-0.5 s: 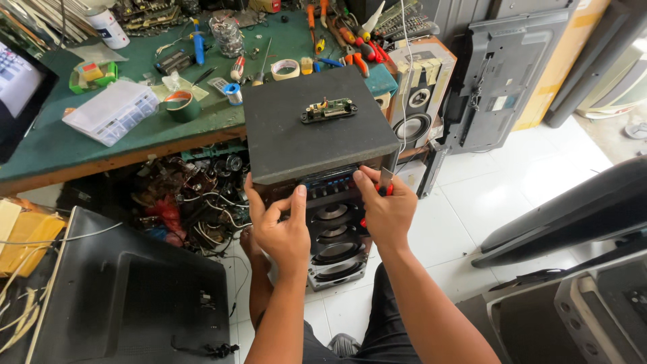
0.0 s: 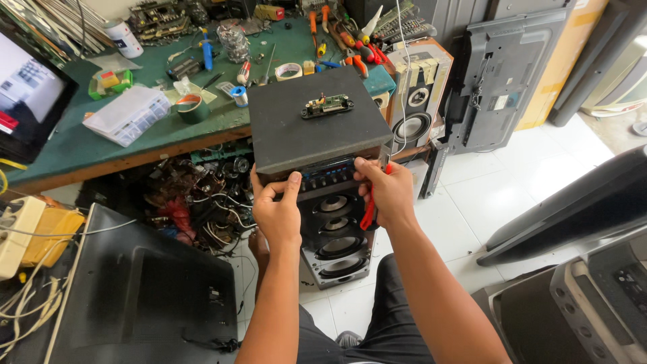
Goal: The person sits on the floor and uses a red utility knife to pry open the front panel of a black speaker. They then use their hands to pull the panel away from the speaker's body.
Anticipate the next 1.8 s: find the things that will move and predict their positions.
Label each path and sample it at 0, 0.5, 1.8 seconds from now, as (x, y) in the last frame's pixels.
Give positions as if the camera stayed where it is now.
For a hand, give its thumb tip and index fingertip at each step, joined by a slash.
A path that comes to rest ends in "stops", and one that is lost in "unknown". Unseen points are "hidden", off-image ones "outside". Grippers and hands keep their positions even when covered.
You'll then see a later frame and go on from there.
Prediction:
red utility knife: (376, 198) (406, 252) (388, 125)
left hand: (296, 174)/(296, 183) (279, 192)/(280, 197) (285, 101)/(252, 63)
right hand: (358, 161)/(358, 168) (386, 228)/(389, 238) (390, 108)/(387, 124)

